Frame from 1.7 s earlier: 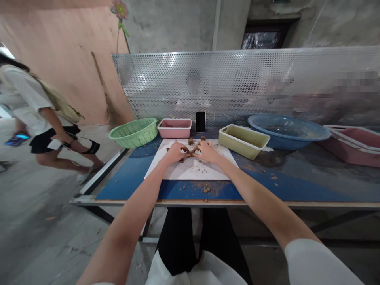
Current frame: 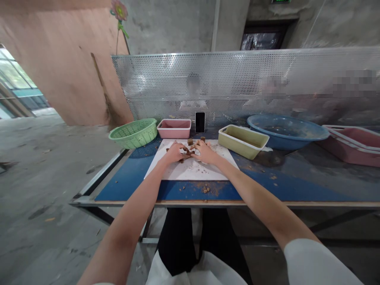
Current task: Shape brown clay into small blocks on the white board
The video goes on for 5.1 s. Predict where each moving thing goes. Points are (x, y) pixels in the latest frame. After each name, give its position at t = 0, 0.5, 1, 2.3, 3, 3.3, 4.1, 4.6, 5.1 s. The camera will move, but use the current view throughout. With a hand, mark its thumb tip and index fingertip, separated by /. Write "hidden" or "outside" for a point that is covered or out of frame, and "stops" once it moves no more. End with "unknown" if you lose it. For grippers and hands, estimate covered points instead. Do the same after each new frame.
left hand: (191, 156)/(188, 154) (193, 154)/(188, 154) (186, 147)/(188, 149) (190, 153)/(188, 144) (190, 154)/(190, 144) (188, 154)/(187, 146) (186, 157)/(188, 155) (186, 156)/(187, 155) (191, 155)/(190, 141)

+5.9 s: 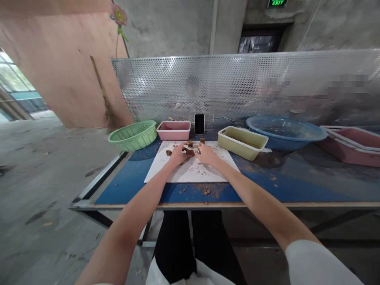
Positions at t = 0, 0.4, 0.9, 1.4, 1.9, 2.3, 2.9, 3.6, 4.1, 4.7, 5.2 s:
small brown clay block: (190, 153) (188, 148) (187, 147) (187, 146) (187, 146) (187, 145) (188, 146) stops
left hand: (192, 155)/(190, 144) (189, 151)/(186, 142) (189, 149)/(184, 140) (189, 149)/(184, 139) (189, 149)/(184, 139) (189, 149)/(184, 138) (190, 148)/(185, 138) (188, 149)/(186, 138) (186, 150)/(186, 138) (188, 151)/(190, 139) (188, 151)/(189, 137)
right hand: (195, 151)/(194, 149) (195, 150)/(193, 148) (192, 151)/(189, 149) (196, 149)/(190, 147) (229, 134)/(237, 144) (228, 133)/(234, 144) (193, 151)/(189, 144) (189, 154)/(186, 146) stops

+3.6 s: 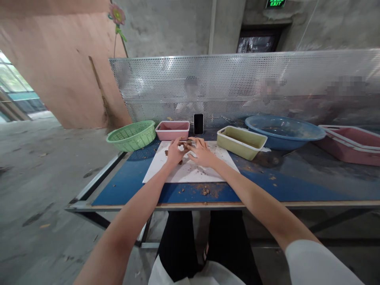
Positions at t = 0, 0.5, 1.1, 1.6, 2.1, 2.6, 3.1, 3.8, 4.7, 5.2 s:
small brown clay block: (187, 146) (188, 146) (188, 147) (188, 148) (188, 146) (187, 146) (187, 146) (187, 146) (190, 154) (190, 154)
right hand: (188, 154)/(185, 146) (189, 156)/(184, 150) (190, 155)/(185, 151) (191, 153)/(185, 149) (193, 152)/(185, 146) (193, 151)/(187, 144) (193, 152)/(186, 145) (195, 149)/(188, 142) (195, 152)/(193, 144) (197, 151)/(192, 145)

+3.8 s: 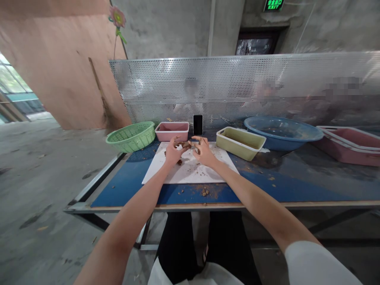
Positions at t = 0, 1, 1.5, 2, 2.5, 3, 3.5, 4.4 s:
small brown clay block: (186, 146) (190, 154) stops
left hand: (189, 148)/(181, 136) (184, 149)/(185, 148) (188, 155)/(188, 152) (189, 156)/(188, 150) (188, 152)/(187, 149) (189, 152)/(186, 149) (188, 152)/(187, 149) (180, 147)/(182, 145)
right hand: (194, 150)/(187, 143) (194, 153)/(192, 145) (197, 152)/(191, 146) (197, 155)/(191, 149) (190, 157)/(197, 162) (190, 157)/(197, 162) (191, 153)/(196, 159) (191, 155)/(187, 149)

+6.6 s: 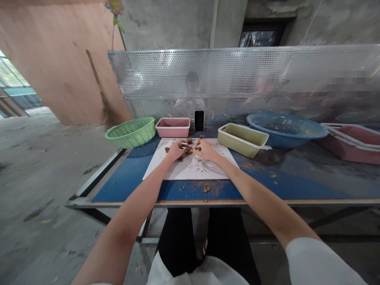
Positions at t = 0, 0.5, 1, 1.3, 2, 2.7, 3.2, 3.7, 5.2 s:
left hand: (191, 149)/(188, 143) (191, 149)/(188, 144) (181, 141)/(184, 141) (180, 142)/(183, 141) (188, 155)/(185, 153) (188, 153)/(187, 153) (187, 153)/(186, 152) (188, 153)/(187, 152) (184, 152)/(184, 148)
right hand: (192, 150)/(195, 155) (191, 152)/(195, 156) (188, 151)/(189, 145) (189, 151)/(188, 144) (190, 150)/(188, 146) (190, 150)/(190, 151) (191, 150)/(188, 151) (191, 150)/(190, 144) (191, 150)/(189, 148)

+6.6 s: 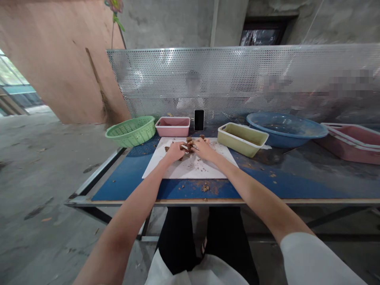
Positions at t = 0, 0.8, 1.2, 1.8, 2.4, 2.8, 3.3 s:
left hand: (183, 153)/(189, 148) (189, 151)/(191, 147) (190, 152)/(192, 148) (191, 152)/(194, 150) (190, 152)/(193, 151) (189, 152)/(193, 150) (180, 153)/(192, 149)
right hand: (191, 147)/(188, 145) (196, 148)/(198, 152) (195, 152)/(201, 157) (195, 152)/(201, 157) (195, 150)/(200, 156) (195, 148)/(198, 154) (193, 156)/(195, 158)

